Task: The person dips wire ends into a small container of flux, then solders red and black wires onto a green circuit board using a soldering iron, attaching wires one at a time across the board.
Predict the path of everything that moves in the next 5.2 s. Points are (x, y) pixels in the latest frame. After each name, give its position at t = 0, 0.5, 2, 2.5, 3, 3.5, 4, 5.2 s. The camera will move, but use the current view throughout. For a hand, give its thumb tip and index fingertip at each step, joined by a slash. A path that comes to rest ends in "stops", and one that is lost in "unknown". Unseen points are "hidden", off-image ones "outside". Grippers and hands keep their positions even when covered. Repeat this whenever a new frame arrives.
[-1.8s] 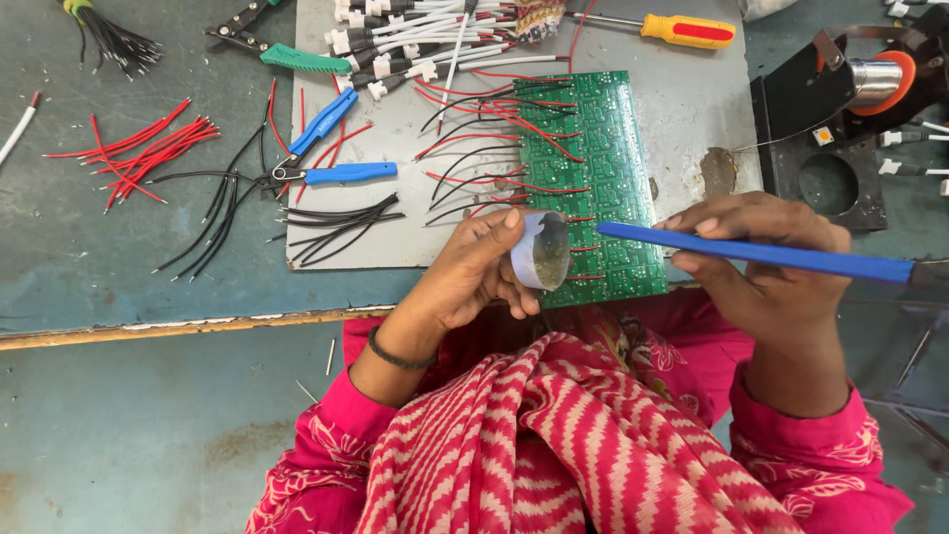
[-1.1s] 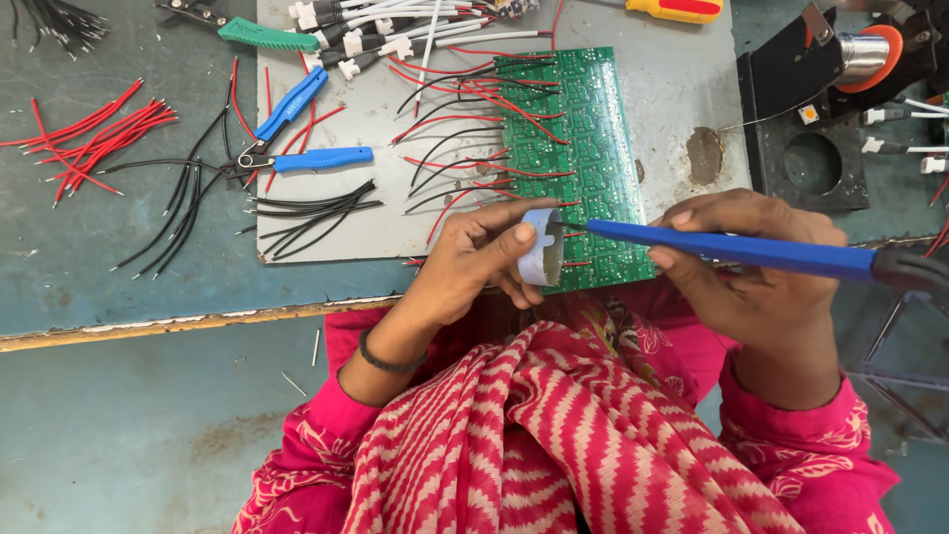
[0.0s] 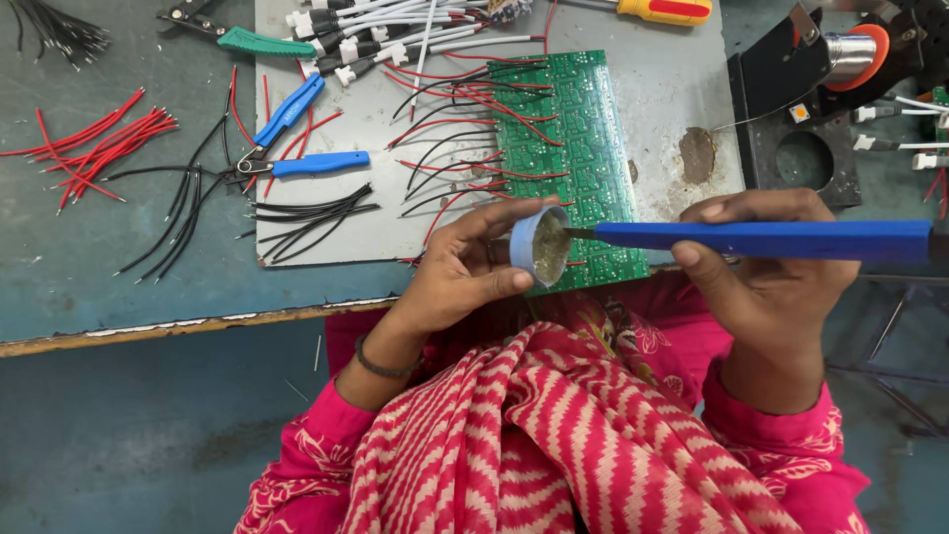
small round blue flux container: (541, 246) (534, 237) (504, 207) (518, 226) (511, 230) (505, 231) (503, 222) (523, 238)
blue utility knife: (764, 239) (769, 265) (723, 312) (707, 262) (654, 292) (623, 324) (669, 352) (705, 302)
left hand: (529, 281)/(540, 203) (523, 277)/(525, 198) (482, 232)/(480, 169) (491, 252)/(505, 180) (486, 253)/(485, 208) (490, 252)/(476, 213) (489, 245)/(477, 205) (490, 215)/(515, 203)
right hand: (685, 241)/(729, 216) (697, 266)/(747, 245) (720, 313)/(745, 290) (713, 273)/(718, 240) (640, 302)/(668, 272) (593, 321)/(619, 315) (632, 343)/(664, 335) (634, 289)/(657, 265)

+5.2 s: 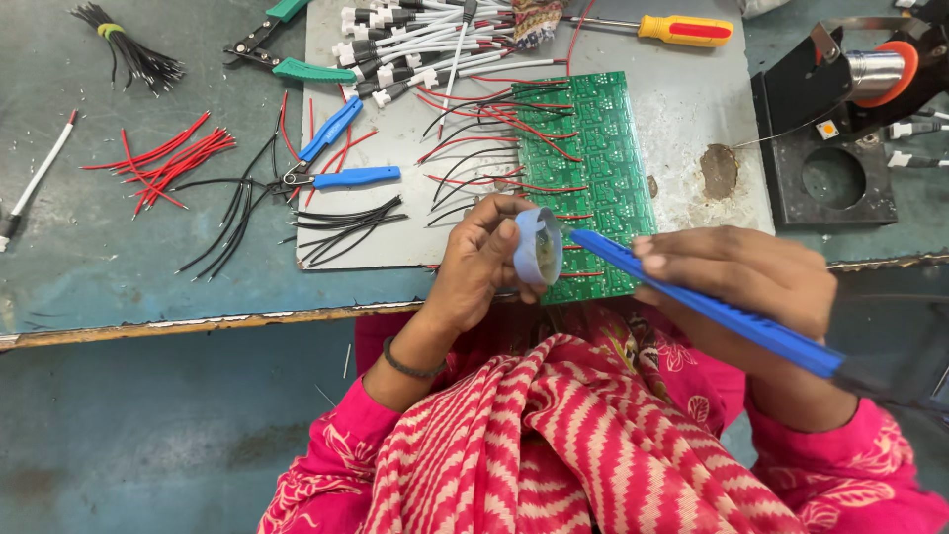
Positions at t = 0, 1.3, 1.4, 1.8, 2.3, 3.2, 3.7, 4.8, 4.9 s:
small round blue flux container: (538, 246) (530, 237) (527, 235) (526, 246) (529, 250) (540, 240) (539, 236) (527, 230) (525, 227)
blue utility knife: (704, 304) (689, 280) (681, 275) (690, 241) (706, 256) (700, 275) (680, 268) (667, 297) (662, 302)
left hand: (507, 224)/(532, 214) (488, 215)/(523, 203) (481, 214)/(521, 203) (482, 220)/(525, 208) (484, 223)/(528, 208) (508, 251)/(520, 200) (514, 260)/(511, 207) (497, 252)/(496, 200) (496, 249)/(495, 199)
right hand: (637, 292)/(657, 268) (625, 265)/(647, 242) (620, 266)/(641, 244) (632, 250)/(649, 225) (640, 261)/(663, 237) (640, 266)/(668, 245) (651, 269)/(672, 254) (635, 300)/(661, 280) (633, 306)/(660, 286)

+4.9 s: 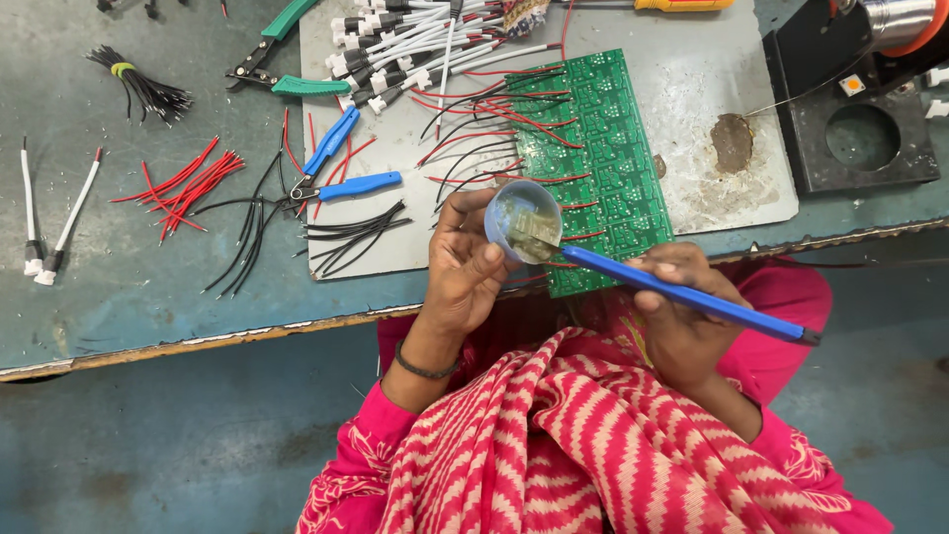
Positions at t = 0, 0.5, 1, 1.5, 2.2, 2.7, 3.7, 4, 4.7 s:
small round blue flux container: (523, 223) (516, 217) (516, 221) (511, 217) (539, 228) (527, 234) (582, 269) (582, 274) (565, 243)
blue utility knife: (670, 289) (701, 260) (616, 324) (613, 347) (722, 258) (646, 332) (691, 273) (707, 283) (694, 351)
left hand: (495, 248)/(492, 197) (486, 239)/(484, 187) (487, 248)/(489, 184) (485, 242)/(486, 186) (533, 266)/(512, 199) (512, 257)/(501, 212) (566, 310)/(559, 228) (571, 319)/(565, 233) (551, 277)/(535, 213)
right hand: (640, 294)/(666, 272) (696, 269)/(714, 247) (586, 325)/(607, 313) (613, 370)/(614, 354) (726, 266)/(742, 248) (645, 351)/(655, 329) (717, 276)/(703, 262) (729, 280)/(711, 280) (674, 343)/(704, 338)

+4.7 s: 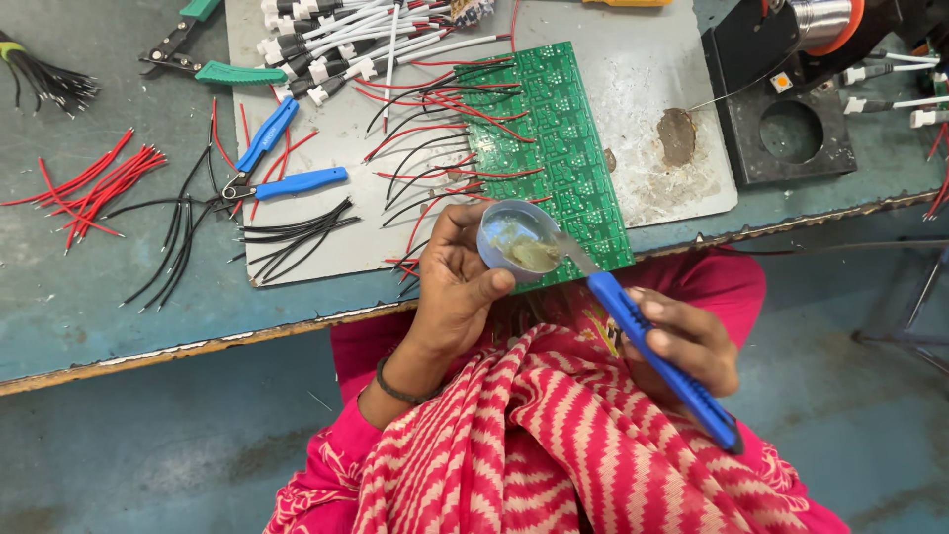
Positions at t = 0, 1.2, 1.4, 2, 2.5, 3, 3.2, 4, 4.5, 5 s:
small round blue flux container: (520, 240) (529, 243) (540, 248) (536, 239) (554, 252) (522, 242) (410, 215) (358, 200) (391, 198) (451, 232)
blue utility knife: (648, 343) (695, 263) (700, 310) (636, 353) (690, 267) (756, 282) (826, 311) (933, 340) (675, 324) (616, 303)
left hand: (507, 275)/(489, 210) (532, 277)/(492, 218) (544, 288)/(502, 226) (550, 284)/(492, 224) (565, 297)/(510, 232) (530, 288)/(478, 216) (424, 261)/(362, 203) (365, 243)/(319, 189) (391, 243)/(347, 178) (444, 276)/(426, 191)
right hand: (629, 335)/(657, 330) (712, 274)/(709, 244) (698, 327)/(723, 290) (618, 370)/(634, 360) (711, 276)/(700, 247) (770, 300)/(770, 265) (873, 341)/(853, 305) (908, 374)/outside (667, 336)/(662, 331) (616, 309)/(612, 281)

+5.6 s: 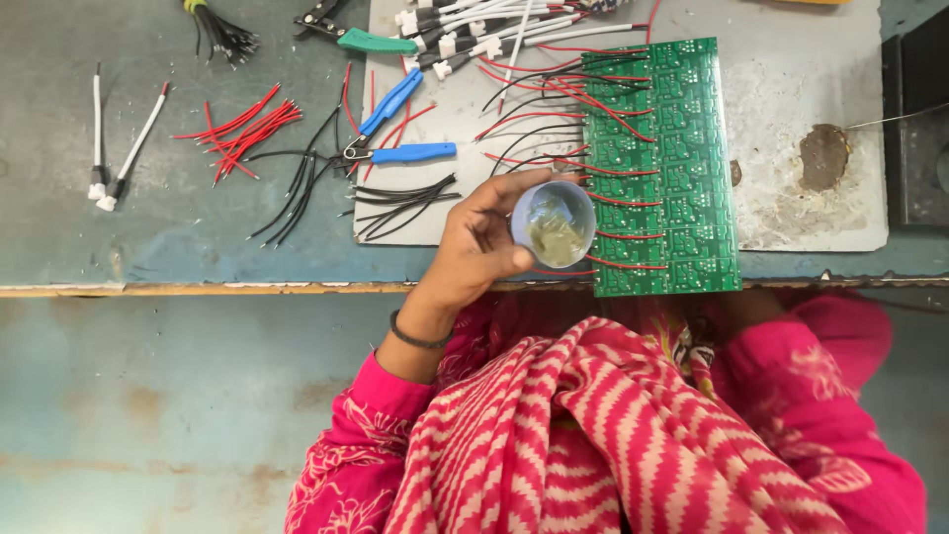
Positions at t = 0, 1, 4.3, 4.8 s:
small round blue flux container: (553, 224) (504, 218) hidden (808, 199)
left hand: (530, 259)/(543, 176) (462, 175)/(525, 165) unknown
right hand: (662, 242)/(662, 235) (681, 264)/(679, 257) (852, 261)/(846, 266) (835, 248)/(848, 238)

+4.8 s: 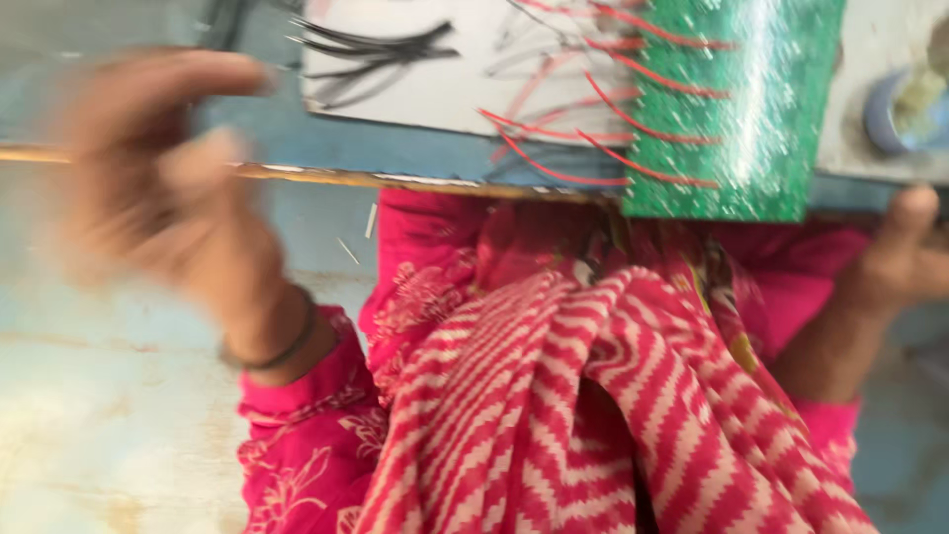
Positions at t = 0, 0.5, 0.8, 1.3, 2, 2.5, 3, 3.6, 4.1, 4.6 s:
bunch of short black wires: (377, 53) (392, 42) (400, 9) outside (742, 227) hidden hidden hidden (769, 247) (789, 240)
left hand: (228, 115)/(198, 100) (395, 61)/(381, 44) (411, 45)/(397, 56) outside (768, 246)/(760, 251) (805, 314)/(818, 302) (803, 308)/(820, 293) (750, 315)/(789, 300) (788, 259)/(755, 267) (783, 255)/(808, 232)
right hand: (913, 177)/(931, 165) (937, 247)/(912, 260) (941, 249)/(921, 258) outside (788, 229)/(768, 209) (839, 321)/(938, 295) (874, 314)/(904, 277) (804, 336)/(844, 322) (792, 267)/(844, 198) (790, 248)/(849, 208)

